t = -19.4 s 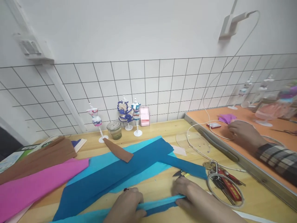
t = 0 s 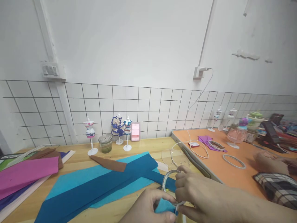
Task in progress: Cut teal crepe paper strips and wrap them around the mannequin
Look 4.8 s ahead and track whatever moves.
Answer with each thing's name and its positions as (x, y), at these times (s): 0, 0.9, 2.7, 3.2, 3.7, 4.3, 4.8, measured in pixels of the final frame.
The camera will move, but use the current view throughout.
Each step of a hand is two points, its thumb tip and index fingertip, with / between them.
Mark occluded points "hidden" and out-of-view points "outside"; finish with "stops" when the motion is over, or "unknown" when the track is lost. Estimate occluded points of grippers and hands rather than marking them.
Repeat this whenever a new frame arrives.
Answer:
two-tone teal crepe paper strip: (165, 208) (145, 197) (134, 179) hidden hidden (144, 198) (146, 200)
thin white tape roll: (172, 185) (155, 180) (143, 168) (147, 172) (151, 177) (153, 180) (152, 182)
left hand: (174, 219)/(176, 201) (157, 199)/(154, 190) (141, 184)/(140, 174) unknown

